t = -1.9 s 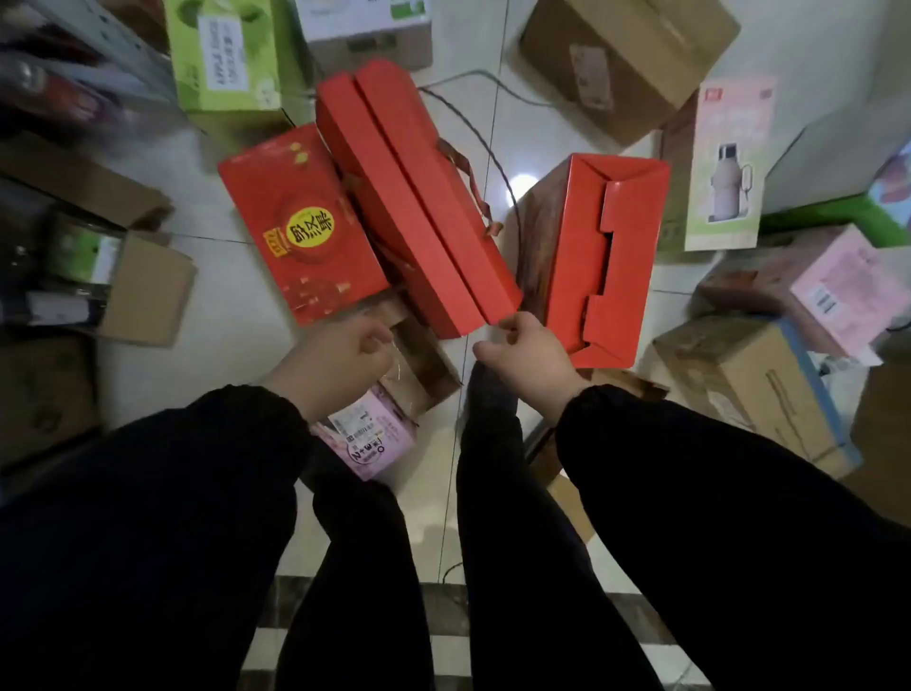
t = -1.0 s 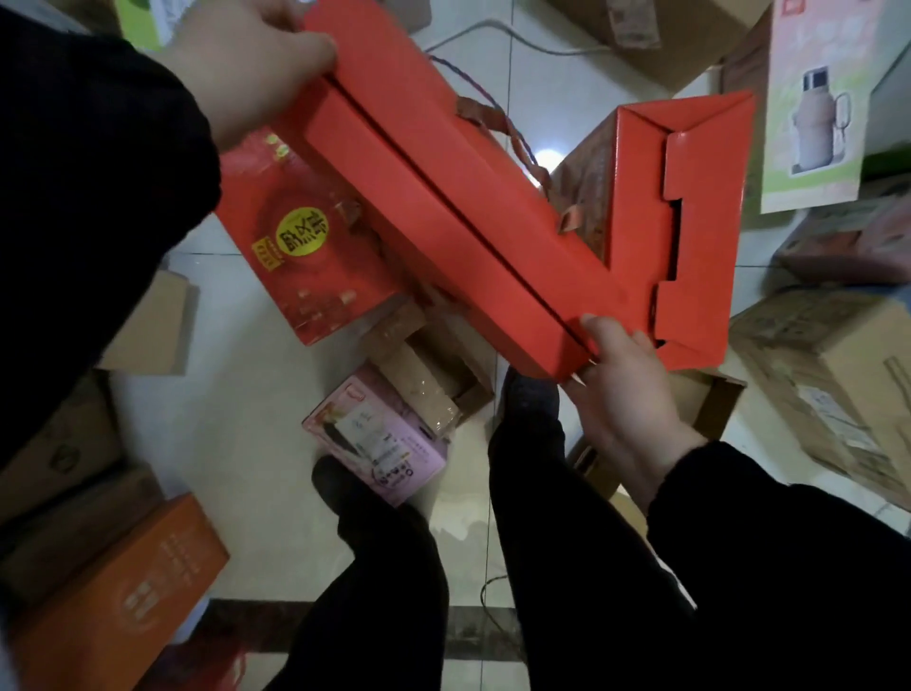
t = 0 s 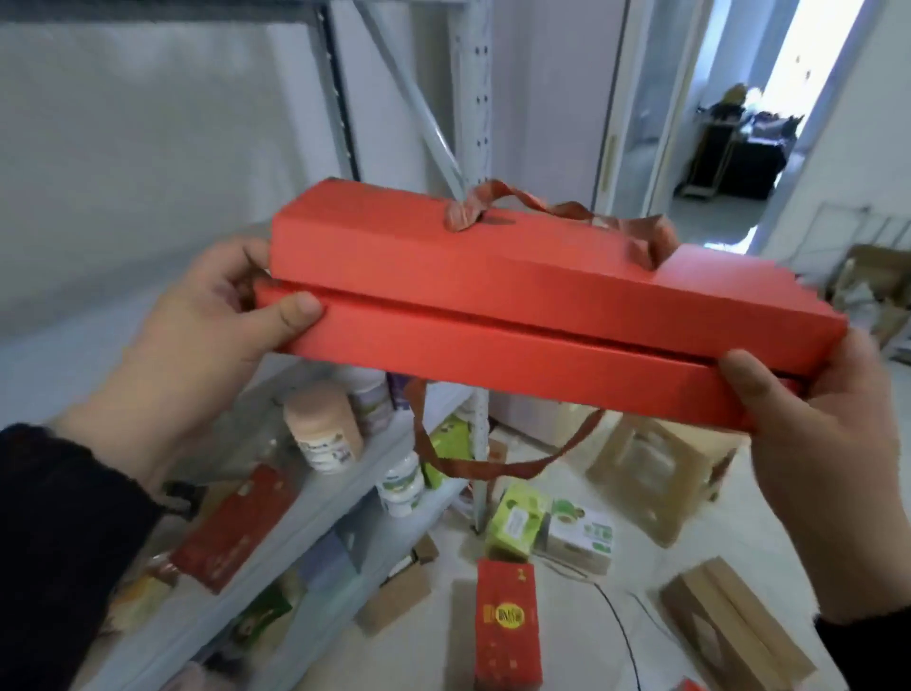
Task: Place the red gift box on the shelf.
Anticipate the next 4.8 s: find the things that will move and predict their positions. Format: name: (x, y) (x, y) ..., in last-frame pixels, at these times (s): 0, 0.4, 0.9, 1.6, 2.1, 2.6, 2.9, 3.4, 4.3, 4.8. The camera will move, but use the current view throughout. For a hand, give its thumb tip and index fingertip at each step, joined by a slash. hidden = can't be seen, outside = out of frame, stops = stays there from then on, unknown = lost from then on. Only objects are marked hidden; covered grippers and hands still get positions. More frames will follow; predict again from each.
red gift box with ribbon handles: (541, 306) (367, 189) (281, 191) (272, 169) stops
left hand: (328, 297)/(301, 271) (122, 340)/(71, 309) (185, 257)/(182, 261) (223, 241)/(188, 236) (224, 250)/(221, 237) (232, 264)/(209, 234) (218, 248)/(196, 222) (189, 208)/(190, 228) (199, 224)/(195, 223) (200, 231)/(209, 216)
right hand: (720, 341)/(766, 309) (539, 221)/(571, 192) (385, 188)/(402, 188) (368, 205)/(373, 194) (359, 227)/(344, 187) stops

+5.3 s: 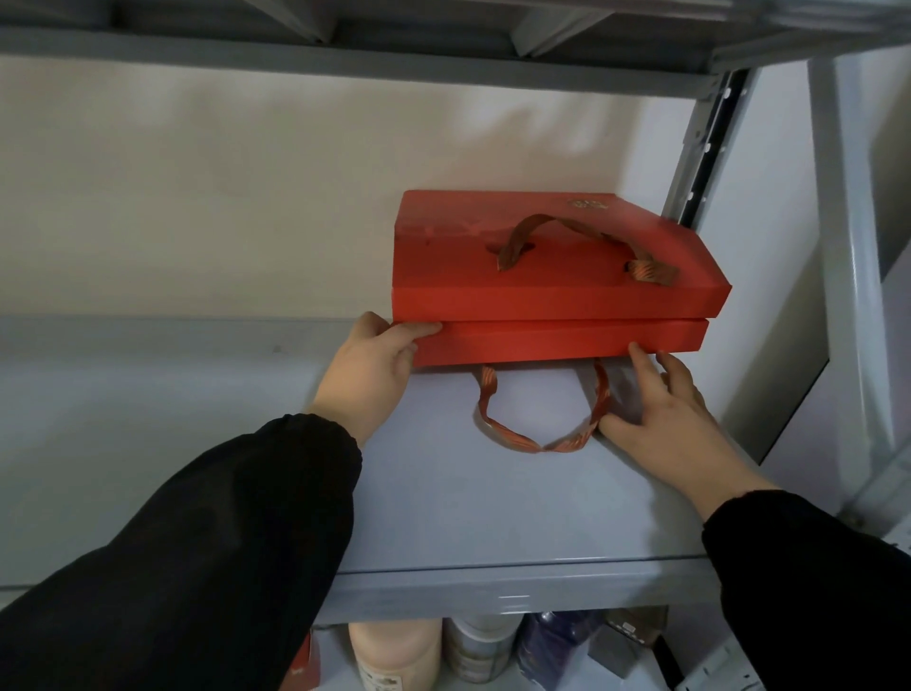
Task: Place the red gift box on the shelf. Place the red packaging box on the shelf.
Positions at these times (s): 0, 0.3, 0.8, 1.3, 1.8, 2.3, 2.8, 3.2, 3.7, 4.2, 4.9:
red gift box with ribbon handles: (552, 276) (551, 272) (552, 273) (533, 280) stops
left hand: (406, 341)/(435, 321) (406, 326)/(384, 318) (410, 316)/(390, 309) (426, 471)/(406, 417) outside outside outside outside outside unknown
right hand: (598, 412)/(636, 345) (598, 413)/(636, 341) (600, 413)/(631, 343) (617, 432)/(642, 422) outside outside outside outside outside unknown

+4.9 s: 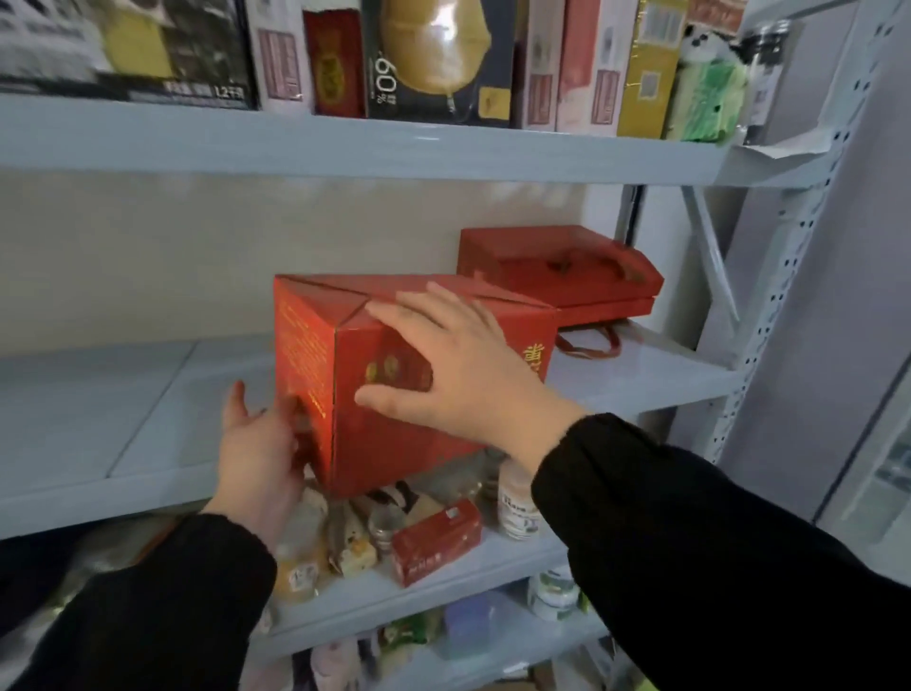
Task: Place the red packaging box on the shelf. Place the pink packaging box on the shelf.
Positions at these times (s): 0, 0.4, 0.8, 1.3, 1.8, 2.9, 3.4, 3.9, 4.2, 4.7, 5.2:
red packaging box with yellow label: (406, 378) (399, 374) (430, 339) (427, 305) (419, 284) (418, 266) stops
left hand: (295, 391)/(248, 374) (322, 374)/(300, 336) (396, 374)/(358, 363) (375, 359)/(341, 355) (372, 330)/(352, 326) (486, 422)/(473, 399) outside outside outside outside outside
right hand: (360, 386)/(370, 298) (479, 354)/(496, 344) (510, 367)/(521, 368) (476, 369)/(475, 355) (441, 343)/(452, 326) (478, 403)/(473, 394) outside outside outside outside outside

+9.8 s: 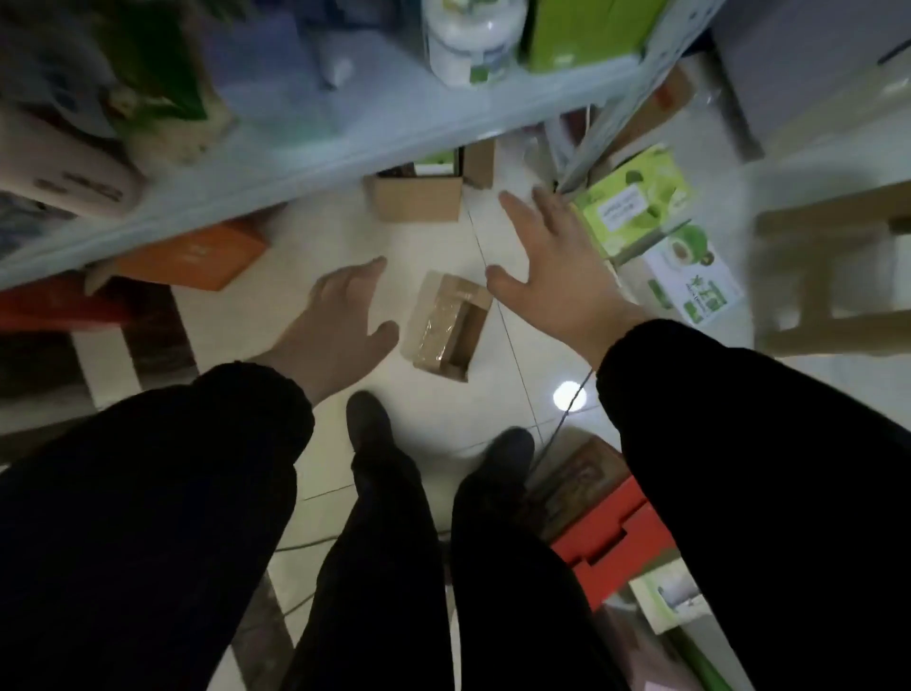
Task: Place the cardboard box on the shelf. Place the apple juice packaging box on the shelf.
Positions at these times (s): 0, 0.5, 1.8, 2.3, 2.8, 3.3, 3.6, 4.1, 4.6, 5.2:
left hand: (389, 319)/(375, 253) (420, 384)/(402, 353) unknown
right hand: (489, 269)/(510, 197) (471, 382)/(496, 364) unknown

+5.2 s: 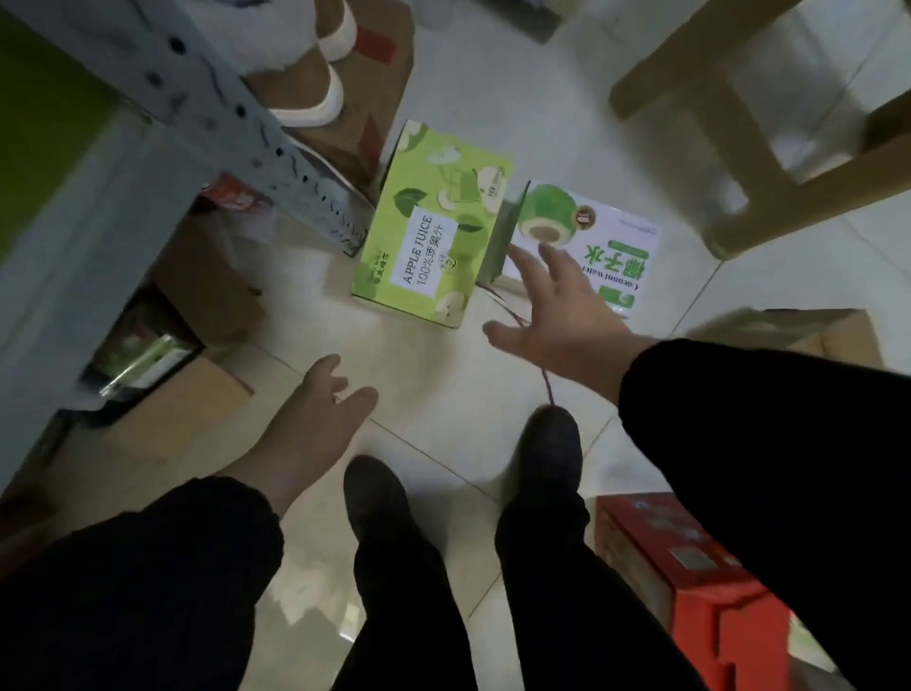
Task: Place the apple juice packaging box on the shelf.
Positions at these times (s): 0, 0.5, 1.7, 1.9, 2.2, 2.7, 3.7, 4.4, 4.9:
green apple juice box: (433, 224) (418, 253) hidden hidden hidden hidden hidden hidden hidden
left hand: (372, 386)/(341, 352) (390, 298)/(380, 302) unknown
right hand: (488, 327)/(515, 244) (451, 216)/(492, 207) unknown

